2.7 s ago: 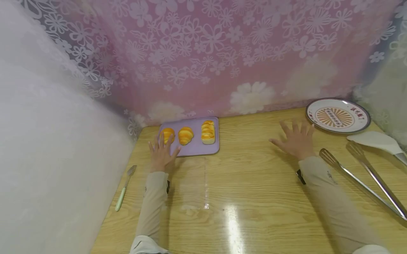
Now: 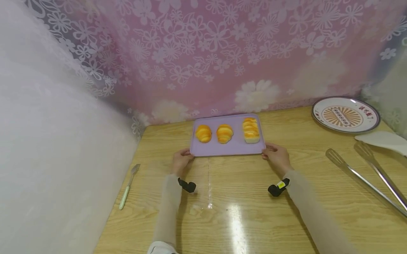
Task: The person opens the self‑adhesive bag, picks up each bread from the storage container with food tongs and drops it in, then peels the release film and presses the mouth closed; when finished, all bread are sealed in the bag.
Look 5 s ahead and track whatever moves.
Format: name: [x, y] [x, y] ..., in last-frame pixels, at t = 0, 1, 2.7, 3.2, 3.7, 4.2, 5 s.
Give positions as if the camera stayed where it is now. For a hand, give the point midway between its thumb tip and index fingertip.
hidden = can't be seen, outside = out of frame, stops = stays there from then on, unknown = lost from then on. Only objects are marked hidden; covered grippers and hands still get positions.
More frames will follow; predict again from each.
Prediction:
purple plastic tray: [228, 135] [258, 147] [263, 154] stops
long rectangular bread: [251, 131] [284, 142] [292, 148] stops
small striped croissant: [225, 133] [253, 144] [258, 151] stops
small striped croissant: [203, 133] [229, 143] [233, 150] stops
left hand: [197, 152] [222, 166] [210, 171] [197, 179] [198, 180] [196, 181] [192, 171]
right hand: [268, 147] [305, 163] [306, 168] [234, 175] [213, 181] [214, 181] [210, 174]

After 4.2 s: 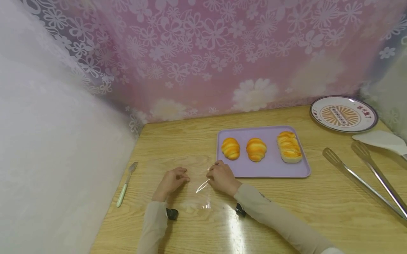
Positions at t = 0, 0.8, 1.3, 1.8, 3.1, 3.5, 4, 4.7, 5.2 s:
clear self-adhesive bag: [182, 183] [182, 177] [179, 179] [180, 174] [183, 158] stops
metal food tongs: [372, 179] [372, 179] [372, 179] [372, 179] hidden [365, 172] [341, 170] [319, 171] [316, 171]
left hand: [194, 180] [189, 169] [189, 164] [182, 159] [185, 151] stops

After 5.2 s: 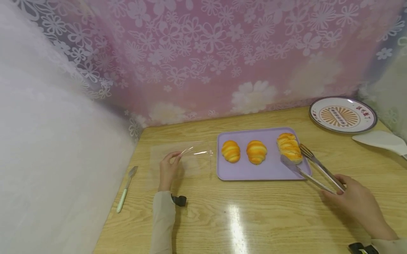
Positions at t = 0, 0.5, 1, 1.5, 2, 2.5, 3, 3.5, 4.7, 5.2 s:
metal food tongs: [317, 172] [314, 168] [268, 166] [242, 165] [228, 164] [211, 164] [196, 164] [199, 166] [202, 171] [211, 172]
long rectangular bread: [289, 148] [287, 143] [237, 149] [210, 160] [200, 163] [187, 164] [173, 159] [175, 162] stops
right hand: [331, 184] [328, 181] [284, 175] [257, 168] [244, 165] [228, 165] [213, 167] [215, 168] [217, 174] [225, 176]

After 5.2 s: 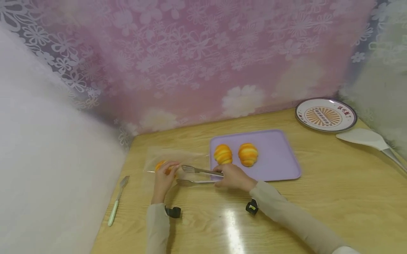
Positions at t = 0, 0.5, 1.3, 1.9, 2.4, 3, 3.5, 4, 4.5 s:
metal food tongs: [203, 176] [214, 177] [265, 161] [270, 165] [269, 165] [249, 166] [226, 171] [222, 168] [219, 171]
small striped croissant: [248, 155] [248, 155] [248, 155] [248, 155] [245, 154] [223, 158] [200, 166] [198, 163] [197, 166]
right hand: [217, 179] [228, 180] [276, 168] [283, 172] [282, 172] [263, 173] [240, 175] [236, 172] [233, 174]

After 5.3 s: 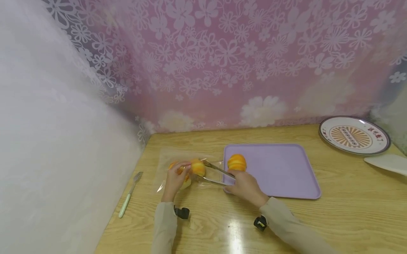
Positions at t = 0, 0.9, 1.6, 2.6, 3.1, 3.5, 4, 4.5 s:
metal food tongs: [215, 176] [210, 172] [222, 176] [260, 176] [257, 177] [257, 176] [249, 179] [238, 179]
small striped croissant: [237, 164] [237, 164] [237, 164] [237, 164] [237, 165] [236, 165] [225, 168] [213, 171]
right hand: [230, 180] [226, 177] [237, 181] [274, 184] [271, 184] [272, 185] [263, 185] [252, 182]

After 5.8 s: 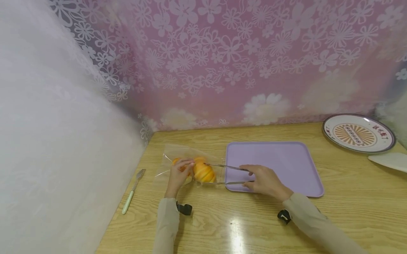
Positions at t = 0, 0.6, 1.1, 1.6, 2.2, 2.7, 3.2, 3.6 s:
metal food tongs: [226, 175] [224, 173] [223, 175] [239, 178] [234, 177] [258, 174] [325, 171] [353, 183]
right hand: [245, 176] [243, 174] [243, 177] [255, 180] [252, 180] [272, 179] [336, 181] [361, 192]

